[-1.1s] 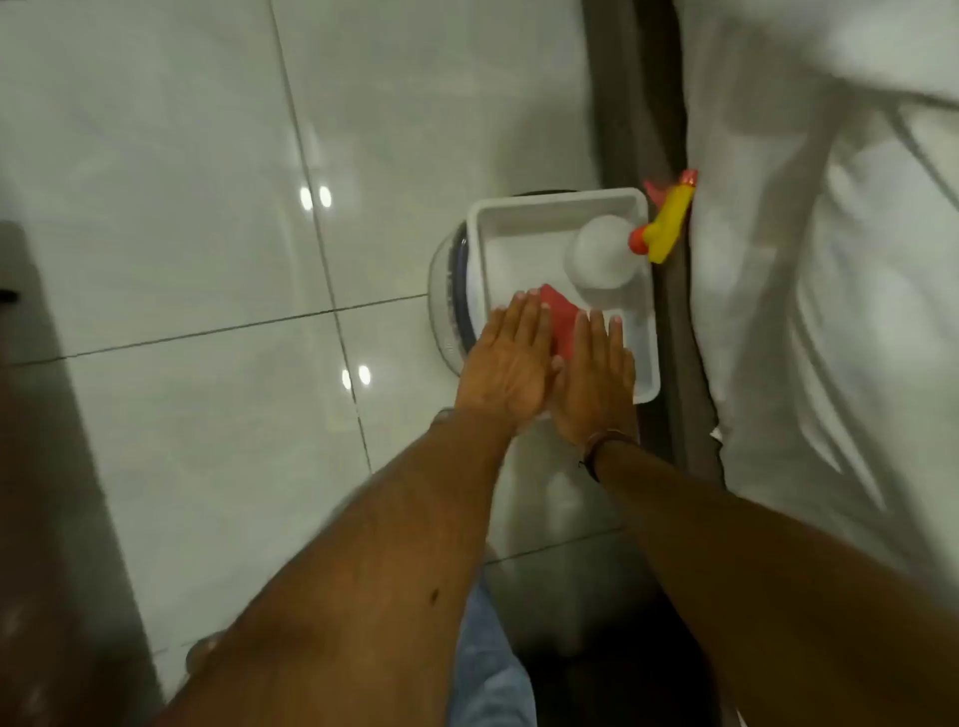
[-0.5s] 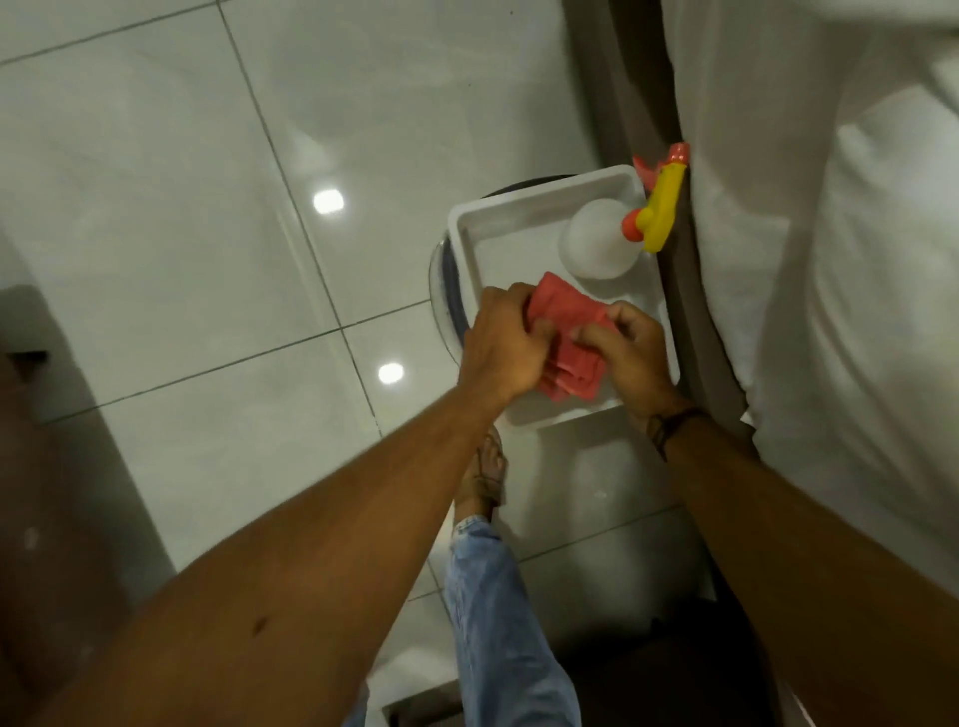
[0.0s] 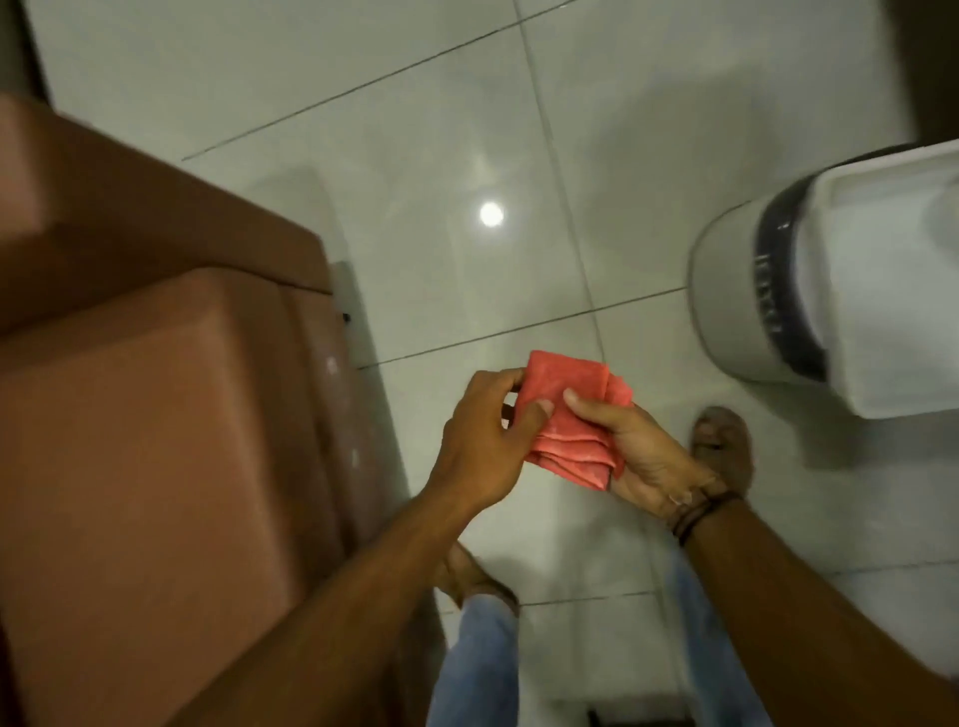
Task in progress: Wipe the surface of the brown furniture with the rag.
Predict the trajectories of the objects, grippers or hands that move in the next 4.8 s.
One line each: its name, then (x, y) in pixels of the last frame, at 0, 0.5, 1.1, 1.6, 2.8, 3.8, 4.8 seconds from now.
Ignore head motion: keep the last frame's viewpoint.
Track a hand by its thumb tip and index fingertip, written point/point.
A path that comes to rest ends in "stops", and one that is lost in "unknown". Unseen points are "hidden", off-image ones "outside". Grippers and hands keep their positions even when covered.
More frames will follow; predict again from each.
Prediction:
red folded rag: (572, 417) (363, 357) (305, 327) (316, 320) (320, 387) (383, 526) (376, 590)
left hand: (525, 401)/(514, 377) (316, 433)/(299, 382) (309, 433)/(282, 416) (296, 434)/(280, 409) (301, 484)/(289, 443) (318, 575)/(310, 530) (332, 648)/(331, 609)
right hand: (539, 400)/(521, 387) (353, 368)/(369, 334) (296, 336)/(313, 303) (310, 334)/(322, 307) (320, 402)/(331, 371) (366, 522)/(374, 494) (374, 595)/(387, 557)

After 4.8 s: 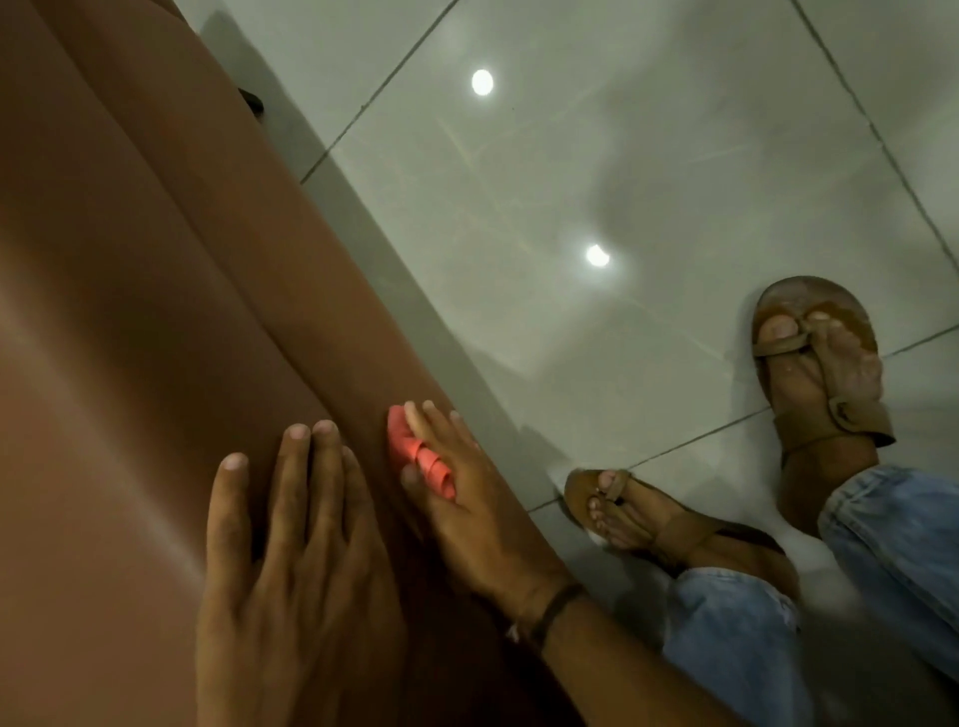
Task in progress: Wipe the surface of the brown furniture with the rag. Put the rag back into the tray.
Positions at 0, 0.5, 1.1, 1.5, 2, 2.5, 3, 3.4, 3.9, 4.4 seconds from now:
red folded rag: (420, 451) (504, 496) (353, 370) (265, 252) (217, 137) (196, 91) (151, 38) outside hidden hidden
left hand: (331, 556)/(309, 485) (327, 558)/(307, 487) (291, 453)/(273, 361) (191, 308)/(167, 192) (71, 179)/(81, 149) (5, 41)/(16, 17) outside outside unknown
right hand: (415, 457)/(421, 396) (482, 478)/(501, 439) (312, 373)/(343, 323) (219, 248)/(254, 210) (195, 127)/(229, 104) (159, 75)/(198, 52) (113, 24)/(154, 35) outside unknown

